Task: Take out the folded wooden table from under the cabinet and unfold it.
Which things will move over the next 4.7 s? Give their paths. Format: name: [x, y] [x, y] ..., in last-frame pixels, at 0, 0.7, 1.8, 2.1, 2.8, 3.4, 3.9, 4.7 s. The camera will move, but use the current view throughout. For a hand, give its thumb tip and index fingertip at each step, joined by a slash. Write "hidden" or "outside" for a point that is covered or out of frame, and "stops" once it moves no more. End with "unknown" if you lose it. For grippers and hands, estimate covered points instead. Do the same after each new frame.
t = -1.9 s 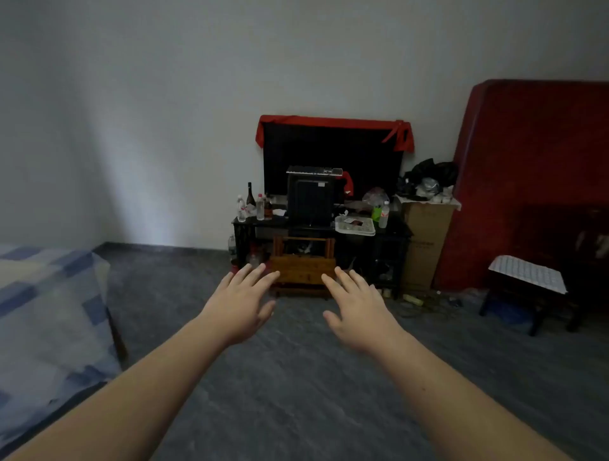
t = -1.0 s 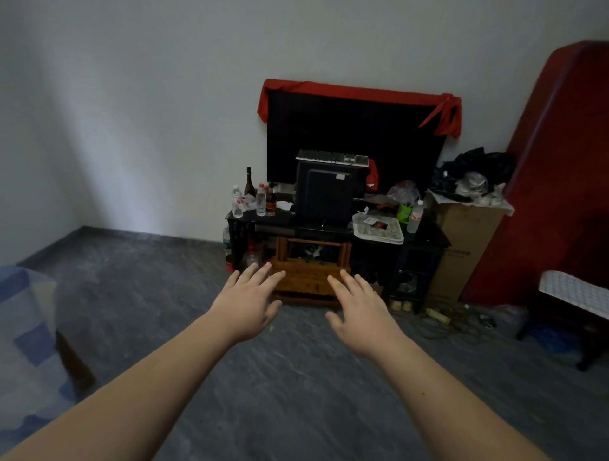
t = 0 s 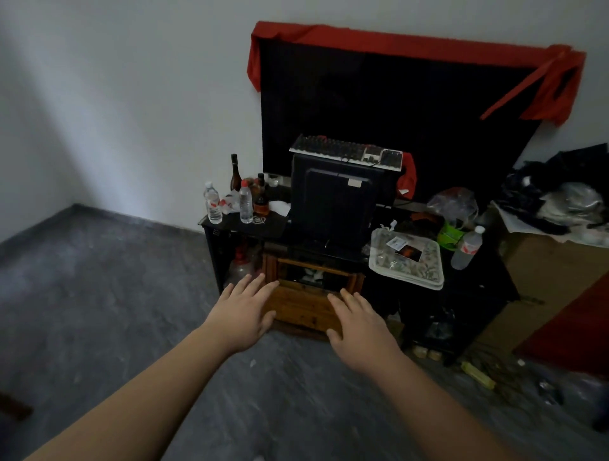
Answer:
wooden folding table: [304, 302] [304, 302] [306, 311] [304, 313] [272, 320] outside outside outside
left hand: [276, 308]/[277, 275] [282, 259]/[283, 247] [292, 278]/[296, 269] [288, 280]/[291, 275] [254, 286]/[257, 280] outside outside outside
right hand: [326, 325]/[330, 287] [313, 264]/[315, 251] [318, 283]/[318, 276] [315, 287]/[317, 285] [295, 279]/[295, 275] [290, 421]/[285, 426] outside outside

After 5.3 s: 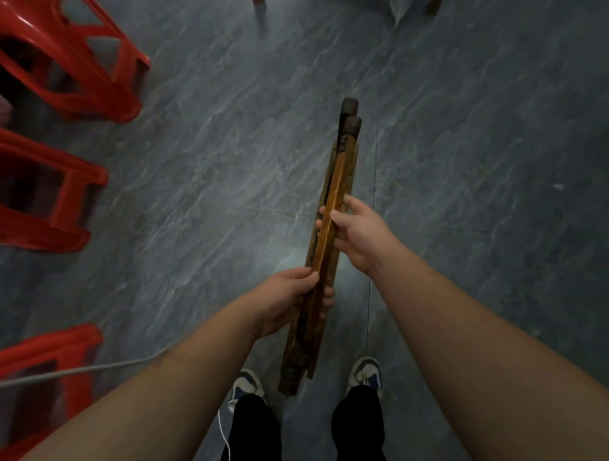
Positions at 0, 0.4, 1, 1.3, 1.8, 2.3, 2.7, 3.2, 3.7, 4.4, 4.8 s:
wooden folding table: [325, 247] [334, 231] [338, 232] [334, 238] [334, 272] [331, 315] [322, 329] [329, 322] [323, 329] [309, 318] [319, 312]
left hand: [321, 278]/[331, 282] [334, 258]/[345, 262] [343, 265]/[343, 260] [334, 306]/[333, 267] [323, 382]/[320, 333] [326, 360]/[321, 325] [319, 346]/[307, 334] [316, 343]/[305, 319] [256, 337]/[260, 315] [195, 316]/[205, 286] [200, 304]/[219, 275]
right hand: [332, 214]/[329, 200] [344, 201]/[337, 186] [343, 232]/[344, 215] [339, 316]/[339, 277] [335, 371]/[336, 327] [326, 372]/[342, 338] [323, 348]/[337, 330] [341, 347]/[358, 328] [379, 361]/[393, 336] [416, 354]/[419, 320] [463, 344]/[455, 304]

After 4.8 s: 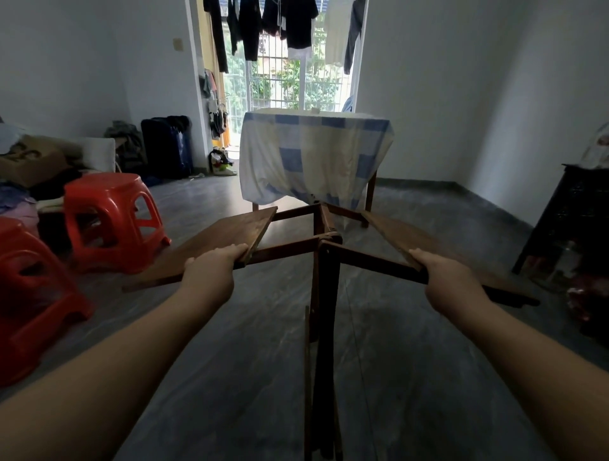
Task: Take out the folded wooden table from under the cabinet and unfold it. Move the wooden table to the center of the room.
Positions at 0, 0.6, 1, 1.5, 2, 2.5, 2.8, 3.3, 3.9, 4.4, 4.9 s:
wooden folding table: [322, 252] [324, 234] [315, 229] [305, 229] [283, 238] [274, 261] [274, 264] [275, 276] [283, 325] stops
left hand: [223, 270]/[247, 240] [237, 233]/[266, 222] [240, 230]/[264, 229] [263, 255]/[277, 243] [256, 268]/[268, 260] [256, 297]/[267, 289] [250, 299]/[269, 292] [266, 316]/[274, 297] [285, 421]/[284, 364] [286, 444]/[289, 388] outside/[291, 393]
right hand: [433, 278]/[412, 246] [419, 253]/[393, 228] [403, 247]/[378, 224] [357, 254]/[341, 229] [318, 276]/[303, 256] [299, 295]/[283, 280] [297, 295]/[281, 280] [293, 310]/[280, 285] [300, 415]/[293, 370] [308, 439]/[299, 394] [308, 451]/[304, 398]

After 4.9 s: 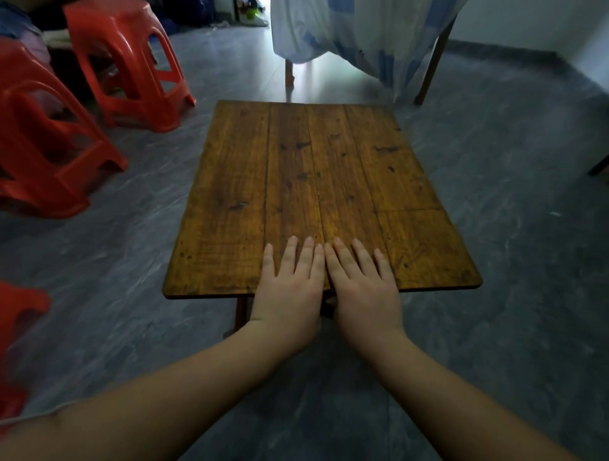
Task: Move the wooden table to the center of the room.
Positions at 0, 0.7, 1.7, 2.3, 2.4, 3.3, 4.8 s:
left hand: [323, 299]/[320, 238] [209, 166]/[250, 111] unknown
right hand: [331, 290]/[332, 246] [397, 183]/[373, 102] unknown

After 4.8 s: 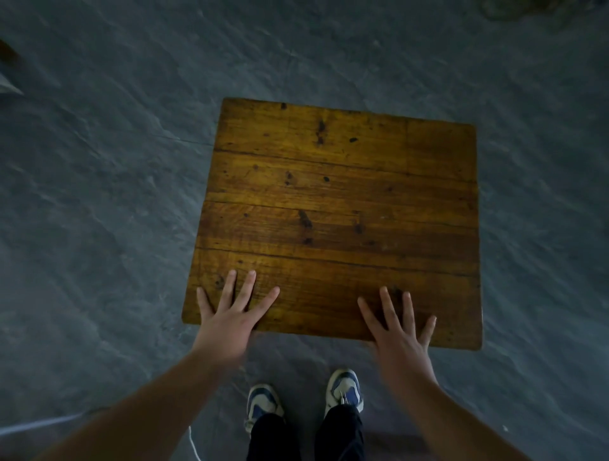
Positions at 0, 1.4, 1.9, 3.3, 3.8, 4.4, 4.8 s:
left hand: [258, 324]/[274, 284] [283, 225]/[296, 185] [279, 225]/[295, 184] [371, 168]/[364, 128] [355, 187]/[354, 140] [410, 19]/outside unknown
right hand: [375, 344]/[365, 297] [379, 235]/[376, 194] [385, 241]/[382, 199] [443, 169]/[467, 133] [421, 193]/[434, 150] [603, 9]/outside unknown

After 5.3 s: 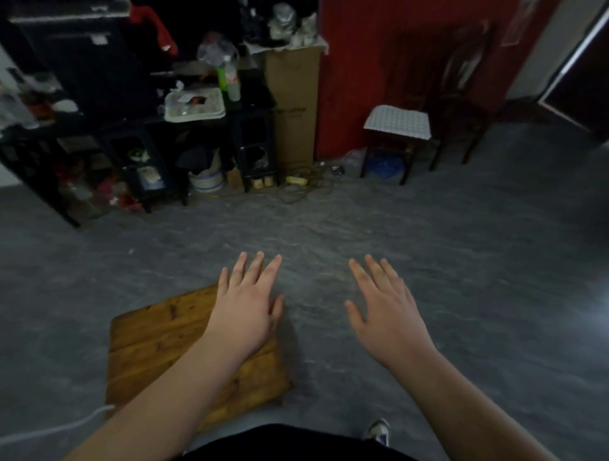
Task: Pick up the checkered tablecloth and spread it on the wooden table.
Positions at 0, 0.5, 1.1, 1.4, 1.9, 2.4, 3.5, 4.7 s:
white checkered tablecloth: [398, 121] [398, 121] [398, 121] [398, 121] [398, 121] [398, 121] [396, 118] [367, 68]
left hand: [282, 292]/[276, 251] [464, 221]/[460, 186] [454, 121]/[453, 100] [457, 91]/[457, 74] [440, 78]/[436, 67] [407, 97]/[407, 91] [388, 132]/[392, 125] [374, 75]/[369, 72]
right hand: [347, 296]/[355, 254] [520, 227]/[531, 191] [494, 121]/[501, 99] [494, 95]/[502, 77] [467, 77]/[466, 65] [427, 93]/[424, 84] [412, 134]/[404, 125] [384, 56]/[376, 59]

